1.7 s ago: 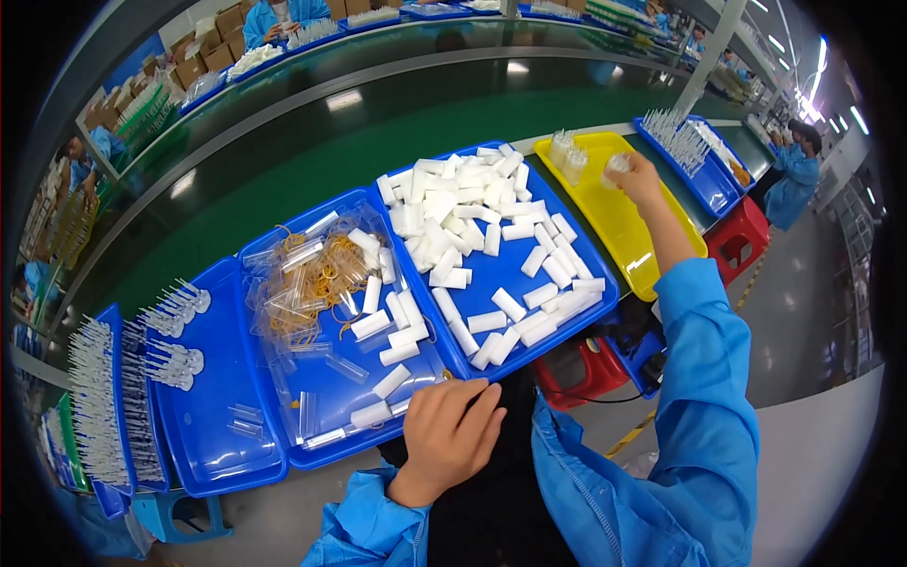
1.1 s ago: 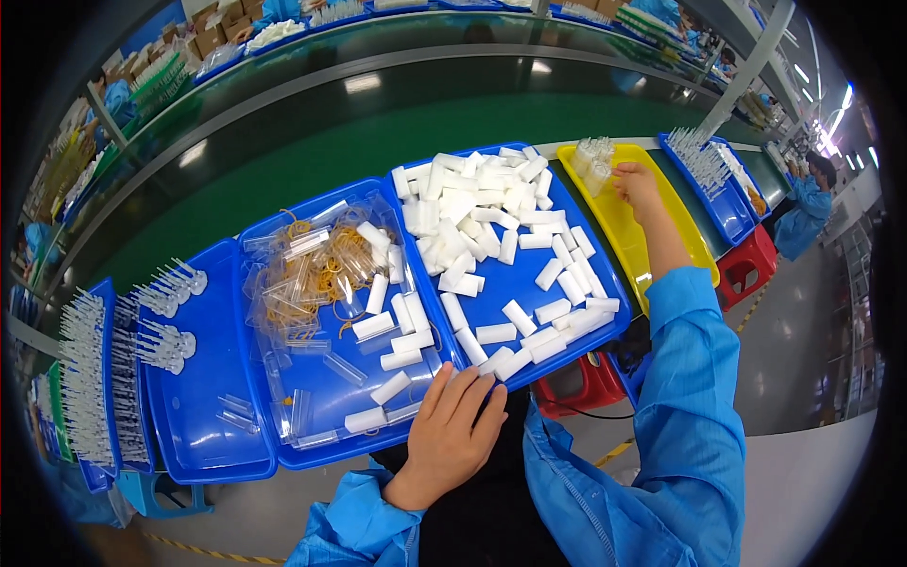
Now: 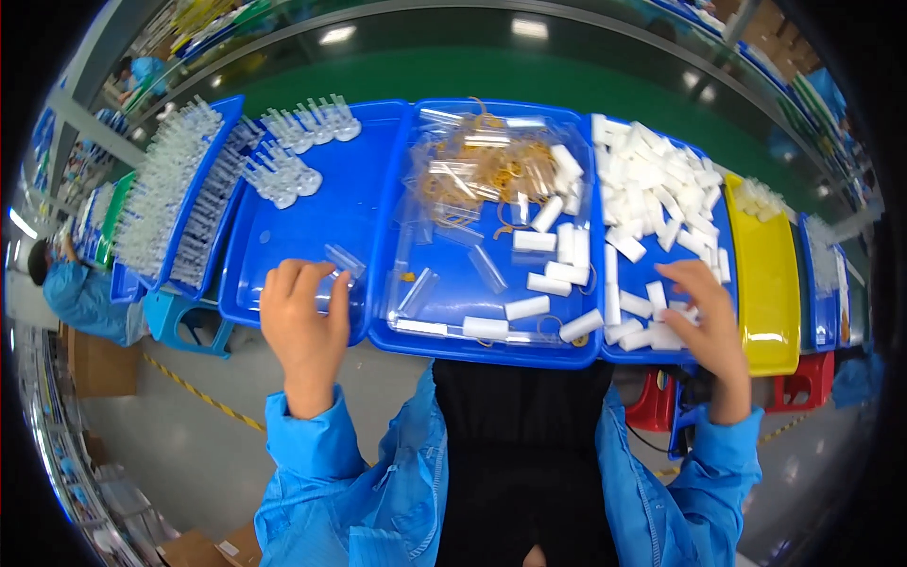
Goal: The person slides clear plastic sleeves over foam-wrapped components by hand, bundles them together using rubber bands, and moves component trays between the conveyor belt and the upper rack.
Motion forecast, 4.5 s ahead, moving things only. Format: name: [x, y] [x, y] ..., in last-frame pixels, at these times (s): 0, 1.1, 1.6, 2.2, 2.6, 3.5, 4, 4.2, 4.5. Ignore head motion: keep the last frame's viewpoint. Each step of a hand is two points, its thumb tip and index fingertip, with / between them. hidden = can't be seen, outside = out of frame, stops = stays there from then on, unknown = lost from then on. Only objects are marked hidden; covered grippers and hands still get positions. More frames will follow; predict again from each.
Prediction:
white plastic pronged holder: hidden [238, 208] [560, 330] [568, 334] [568, 355] [557, 341] [577, 335] stops
white foam piece: hidden [681, 296] [658, 360] [594, 341] [581, 361] [557, 346] [580, 354] [584, 355] [587, 354]
white foam piece: hidden hidden hidden hidden hidden [679, 287] [663, 313] [649, 329] [616, 321]
left hand: [340, 277]/[329, 272] [237, 203]/[240, 192] [528, 341]/[543, 320] [558, 351]/[568, 328] [557, 378]/[572, 335] [542, 357]/[553, 331] [556, 343]/[560, 325] stops
right hand: [668, 317]/[665, 278] [677, 300]/[680, 286] [673, 366]/[699, 361] [610, 357]/[624, 347] [591, 380]/[596, 355] [676, 292]/[681, 266] [680, 308]/[692, 293] [665, 326]/[685, 325] [631, 327]/[648, 325]

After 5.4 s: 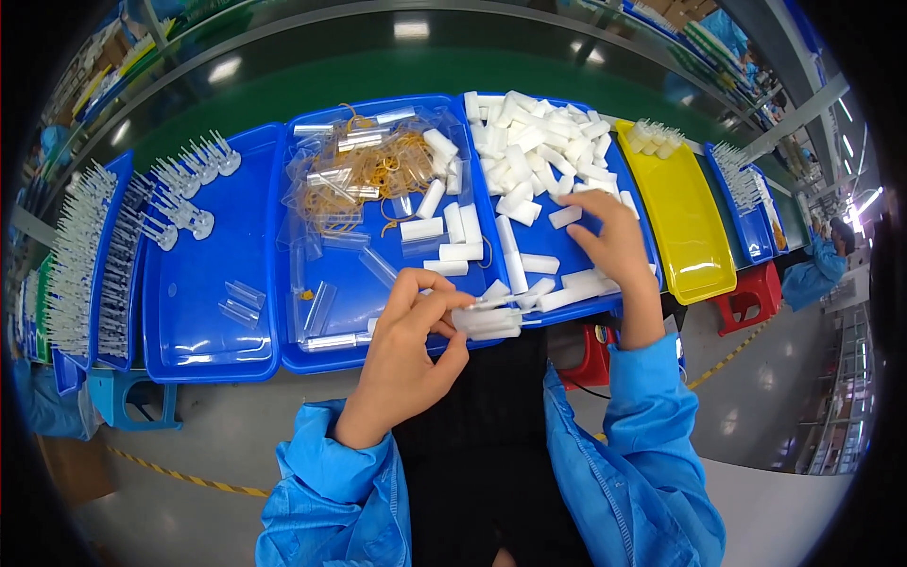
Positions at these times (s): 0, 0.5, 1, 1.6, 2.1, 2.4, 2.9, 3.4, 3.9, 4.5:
white plastic pronged holder: [485, 322] [487, 307] [476, 297] [487, 301] [478, 301] [475, 311] [471, 310] [476, 307] [480, 301] [473, 300]
white foam piece: [492, 329] [496, 319] [482, 312] [497, 320] hidden hidden hidden hidden hidden hidden
white foam piece: [565, 215] [571, 226] [545, 275] [501, 293] [478, 301] hidden hidden hidden hidden hidden
white foam piece: hidden [517, 210] [517, 210] [517, 210] [517, 210] [517, 210] [520, 209] [565, 223] [495, 297] [468, 299]
left hand: [460, 331]/[468, 299] [471, 317]/[467, 306] [449, 309]/[446, 298] [465, 317]/[463, 306] [452, 316]/[454, 280] [447, 324]/[463, 294] [447, 307]/[446, 308] [449, 316]/[454, 302] [456, 313]/[453, 302] [446, 320]/[462, 290]
right hand: [574, 221]/[569, 202] [573, 245]/[580, 224] [556, 280]/[551, 264] [526, 289]/[540, 274] [505, 319]/[507, 302] [549, 215]/[548, 196] [533, 221]/[533, 197] [581, 224]/[581, 207] [533, 301]/[543, 284] [534, 282]/[536, 257]

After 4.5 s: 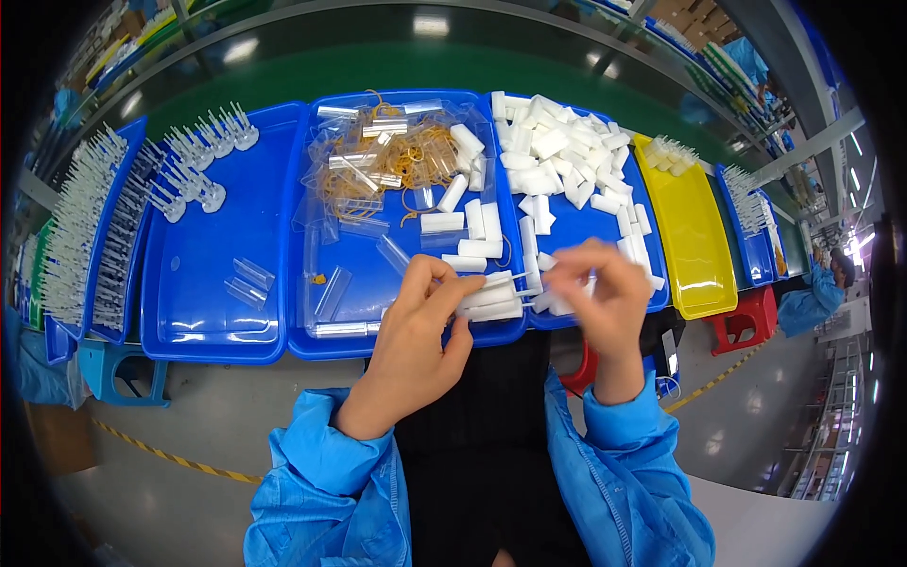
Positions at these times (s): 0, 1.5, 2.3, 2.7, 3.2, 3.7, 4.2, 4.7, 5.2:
white plastic pronged holder: [489, 298] [479, 292] [481, 288] [482, 294] [494, 293] [480, 294] [473, 298] [461, 299] [366, 281]
white foam piece: hidden [557, 300] [511, 289] [493, 299] [499, 305] hidden hidden hidden hidden
left hand: [459, 317]/[479, 287] [449, 309]/[450, 299] [456, 314]/[454, 306] [453, 313]/[451, 305] [465, 321]/[447, 288] [486, 342]/[473, 248] [475, 338]/[469, 256] [460, 343]/[438, 250] [356, 309]/[344, 242]
right hand: [551, 284]/[555, 260] [570, 296]/[556, 289] [535, 295]/[550, 278] [517, 310]/[528, 288] [513, 323]/[582, 220] [485, 355]/[491, 221] [480, 348]/[496, 246] [464, 341]/[480, 257] [398, 163]/[376, 140]

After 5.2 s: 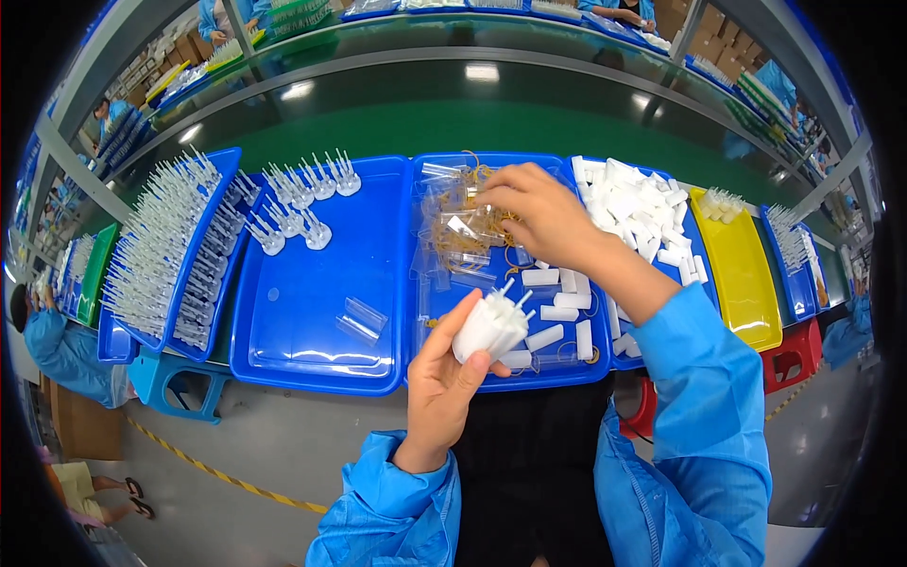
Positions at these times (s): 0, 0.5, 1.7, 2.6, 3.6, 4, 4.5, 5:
white plastic pronged holder: [490, 326] [503, 339] [551, 360] [551, 358] [546, 360] stops
clear plastic sleeve: [482, 215] [577, 251] [606, 405] [604, 385] [604, 364] [602, 362] [591, 369] [581, 365]
left hand: [484, 348]/[468, 292] [505, 362]/[502, 312] [564, 384]/[559, 348] [562, 373]/[556, 345] [564, 383]/[560, 354] [564, 381]/[562, 354] [562, 387]/[565, 361] [557, 382]/[557, 360]
right hand: [504, 223]/[486, 202] [571, 265]/[574, 243] [592, 418]/[596, 387] [592, 404]/[592, 370] [610, 374]/[605, 347] [601, 376]/[603, 340] [598, 377]/[603, 342] [595, 367]/[592, 340]

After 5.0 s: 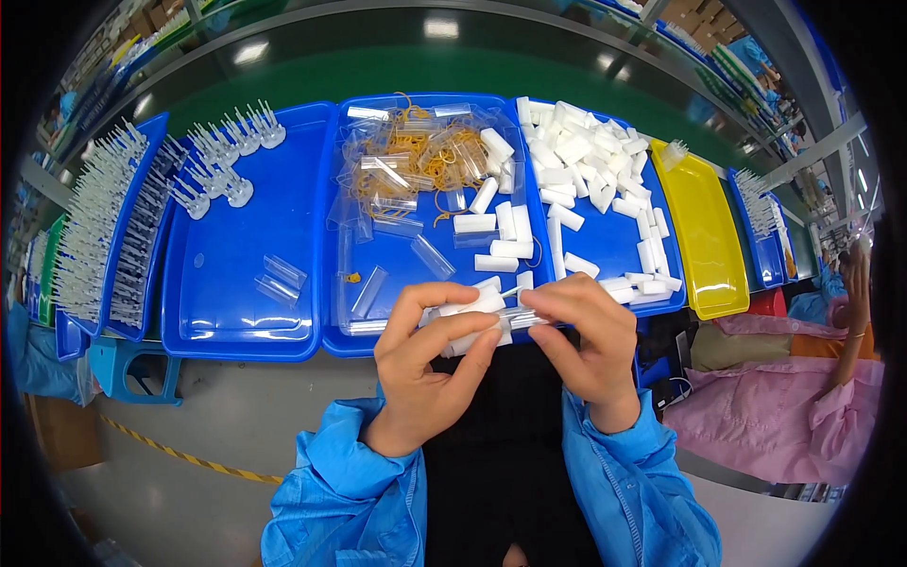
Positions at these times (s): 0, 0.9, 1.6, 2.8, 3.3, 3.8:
white plastic pronged holder: [475, 320] [479, 317] [500, 313] [550, 297] [582, 293] [584, 299]
clear plastic sleeve: [519, 322] [521, 324] [529, 296] [552, 296] [584, 294] [586, 298]
left hand: [492, 342]/[489, 316] [494, 341]/[499, 318] [503, 353]/[499, 307] [539, 333]/[524, 309] [574, 332]/[563, 302] [568, 333]/[560, 307]
right hand: [536, 325]/[530, 293] [538, 340]/[540, 324] [547, 308]/[547, 273] [539, 332]/[594, 256] [570, 323]/[618, 262] [573, 328]/[623, 269]

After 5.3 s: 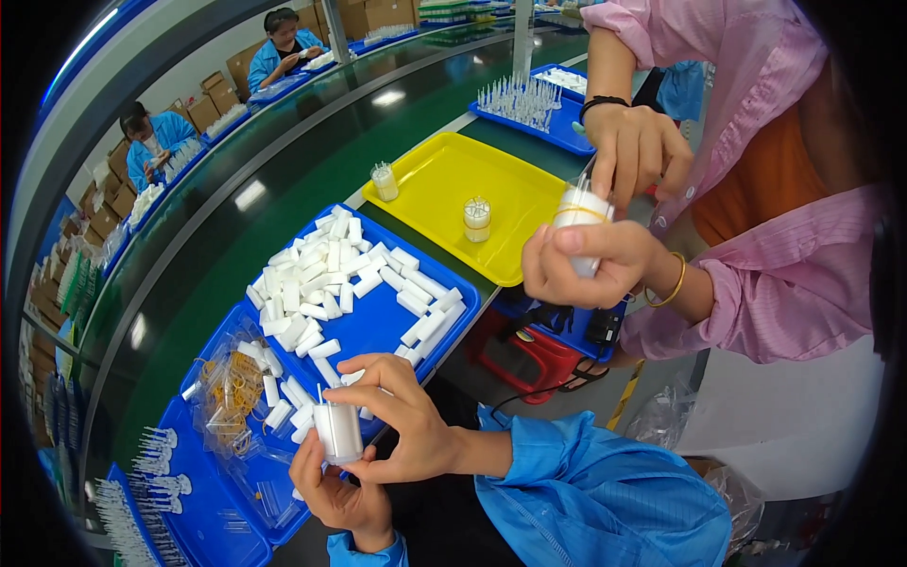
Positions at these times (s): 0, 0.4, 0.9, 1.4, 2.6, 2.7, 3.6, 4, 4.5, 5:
white plastic pronged holder: [339, 430] [336, 425] [320, 437] [297, 447] [275, 477] [281, 473] [287, 473] [289, 476] [288, 474] [297, 477]
clear plastic sleeve: [340, 427] [340, 419] [323, 433] [301, 441] [287, 451] [296, 461] [297, 456] [303, 455] [305, 450] [311, 452]
left hand: [373, 447]/[315, 440] [371, 449]/[313, 442] [360, 453]/[307, 453] [325, 461]/[275, 465] [300, 487]/[265, 487] [307, 480]/[270, 480] [306, 481]/[281, 472] [309, 482]/[283, 474] [309, 480]/[282, 471] [318, 484]/[294, 470]
right hand: [351, 456]/[332, 395] [353, 470]/[339, 374] [342, 468]/[304, 407] [317, 463]/[277, 398] [297, 463]/[283, 438] [309, 482]/[290, 459] [305, 448]/[289, 433] [310, 461]/[296, 442] [308, 461]/[300, 440] [318, 459]/[302, 443]

